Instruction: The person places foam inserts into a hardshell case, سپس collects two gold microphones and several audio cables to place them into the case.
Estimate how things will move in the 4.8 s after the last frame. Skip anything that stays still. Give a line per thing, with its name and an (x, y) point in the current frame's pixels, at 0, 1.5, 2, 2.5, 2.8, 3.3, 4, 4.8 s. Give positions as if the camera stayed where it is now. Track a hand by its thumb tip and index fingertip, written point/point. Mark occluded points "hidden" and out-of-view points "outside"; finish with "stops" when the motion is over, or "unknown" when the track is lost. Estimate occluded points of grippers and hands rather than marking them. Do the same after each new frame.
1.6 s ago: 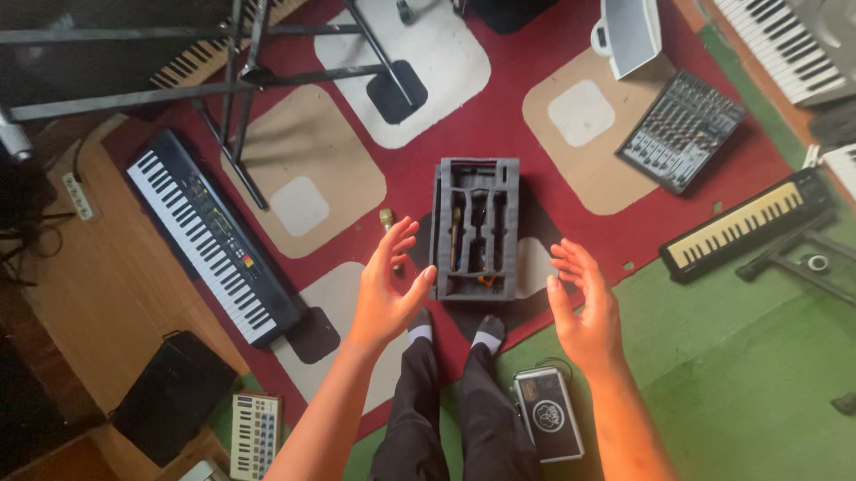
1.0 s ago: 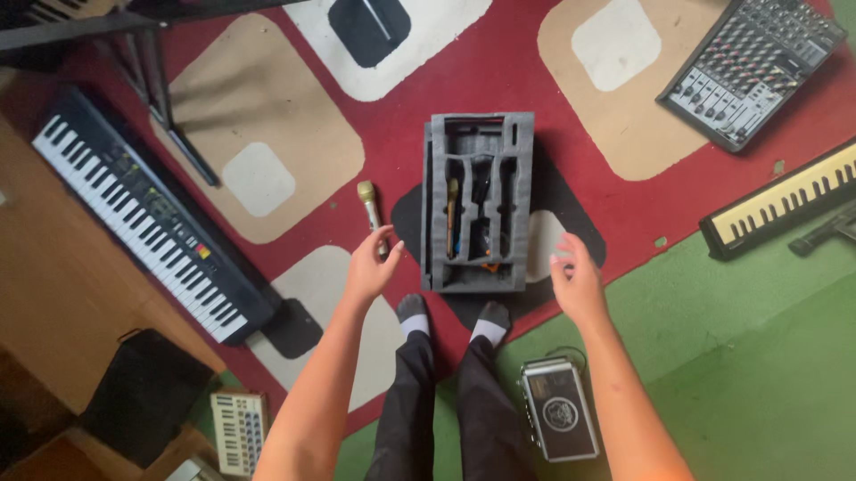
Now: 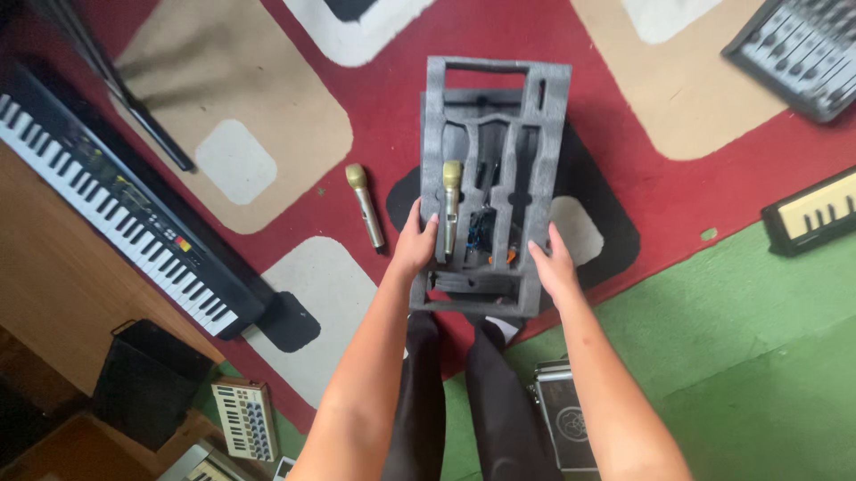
gray foam insert with cutouts: (488, 187) hidden hidden hidden hidden hidden outside outside

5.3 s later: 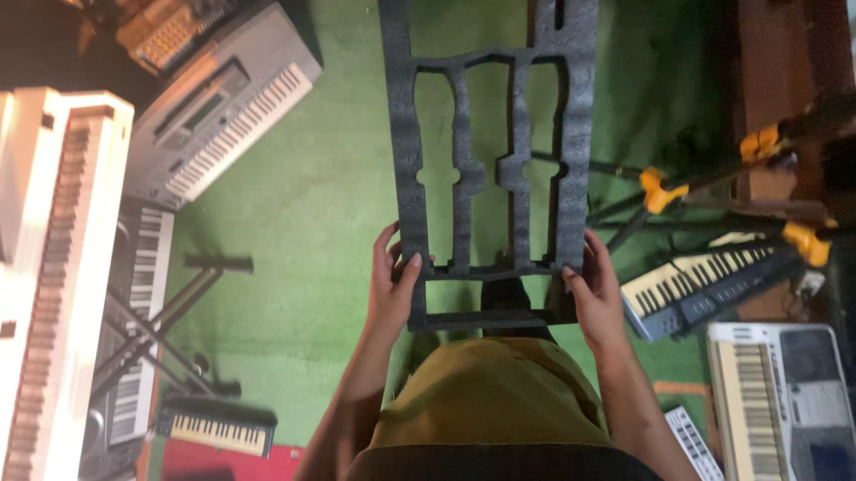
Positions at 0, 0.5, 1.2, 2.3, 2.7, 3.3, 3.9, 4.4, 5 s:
gray foam insert with cutouts: (490, 160) (529, 1) outside outside outside outside outside outside outside
left hand: (416, 260)/(397, 228) (467, 101)/(443, 75) outside outside outside outside outside outside outside
right hand: (566, 273)/(582, 232) (615, 113)/(631, 69) outside outside outside outside outside outside outside

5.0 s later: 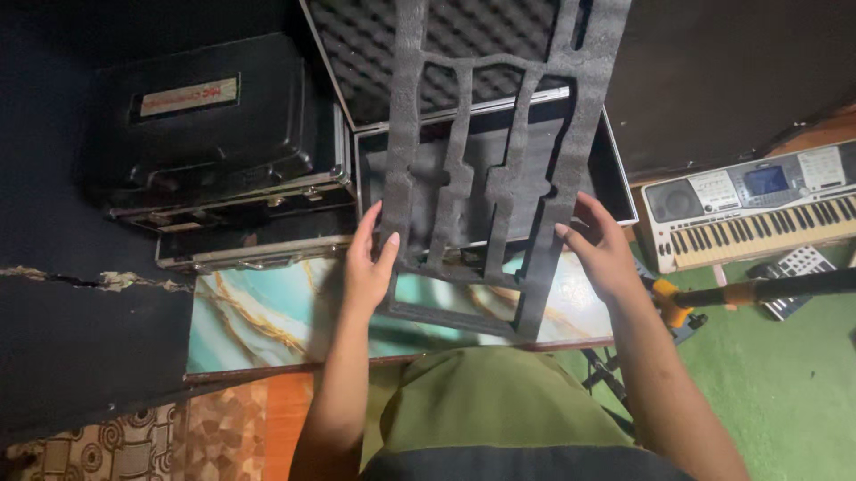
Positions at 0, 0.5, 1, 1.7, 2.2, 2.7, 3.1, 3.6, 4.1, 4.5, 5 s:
gray foam insert with cutouts: (488, 154) (512, 140) (491, 153) (493, 163) (489, 166) (485, 176) stops
left hand: (397, 238)/(382, 205) (470, 221)/(455, 197) (471, 216)/(465, 188) (454, 208)/(460, 182) (434, 201)/(432, 184) (437, 211)/(436, 197) (438, 216)/(435, 200) (443, 217)/(432, 187) (432, 202)/(417, 171) stops
right hand: (561, 233)/(575, 196) (552, 223)/(565, 193) (536, 215)/(579, 177) (575, 180)/(571, 172) (558, 185)/(548, 174) (553, 196)/(542, 181) (545, 196)/(538, 180) (535, 197)/(556, 153) stops

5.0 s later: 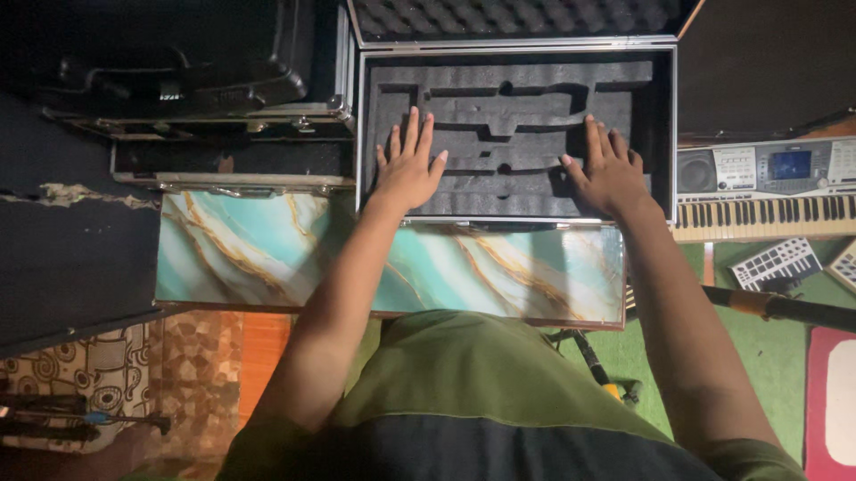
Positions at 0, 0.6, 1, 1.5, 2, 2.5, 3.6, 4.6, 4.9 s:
left hand: (444, 156)/(429, 114) (443, 154)/(428, 112) (444, 153)/(428, 111) (430, 188)/(426, 132) (382, 257)/(366, 180) (337, 287)/(330, 210) outside outside outside
right hand: (566, 160)/(596, 115) (563, 161)/(596, 113) (565, 159)/(596, 111) (605, 181)/(622, 133) (601, 275)/(637, 220) (534, 392)/(595, 368) outside outside outside

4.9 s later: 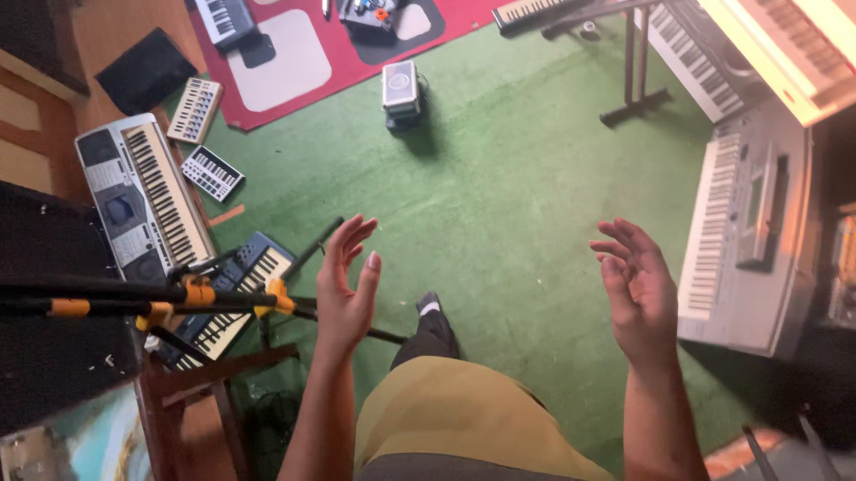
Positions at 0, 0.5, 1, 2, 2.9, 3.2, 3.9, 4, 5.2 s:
left hand: (374, 255)/(358, 218) (304, 113)/(290, 81) (271, 27)/(255, 6) outside outside outside outside outside outside
right hand: (607, 260)/(619, 220) (487, 105)/(495, 73) outside outside outside outside outside outside outside

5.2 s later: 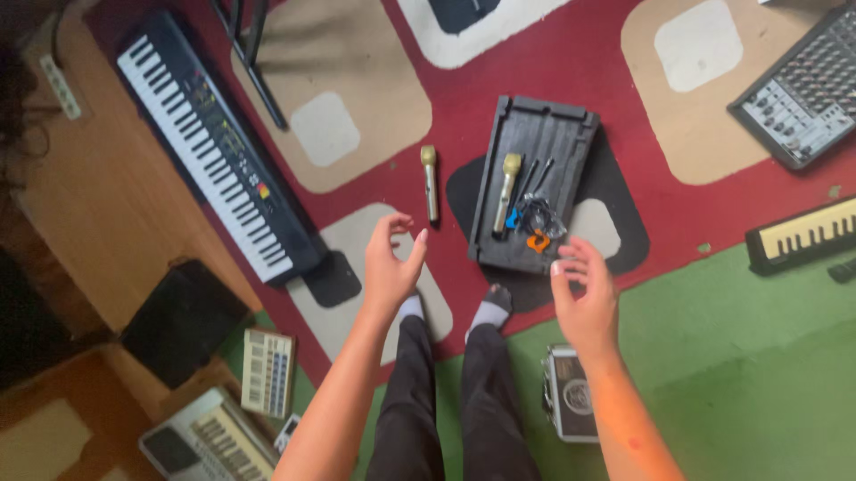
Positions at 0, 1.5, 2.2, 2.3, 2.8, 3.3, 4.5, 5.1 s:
gold microphone: (431, 183) (435, 186) (460, 282) (477, 353) hidden hidden outside outside
gold microphone: (506, 194) (509, 198) (626, 306) (695, 394) hidden hidden outside outside
left hand: (424, 238)/(408, 224) (440, 203)/(429, 198) (460, 348)/(454, 323) (477, 451)/(474, 407) unknown
right hand: (558, 268)/(575, 241) (496, 207)/(506, 209) (631, 357)/(606, 347) (709, 478)/(658, 456) unknown

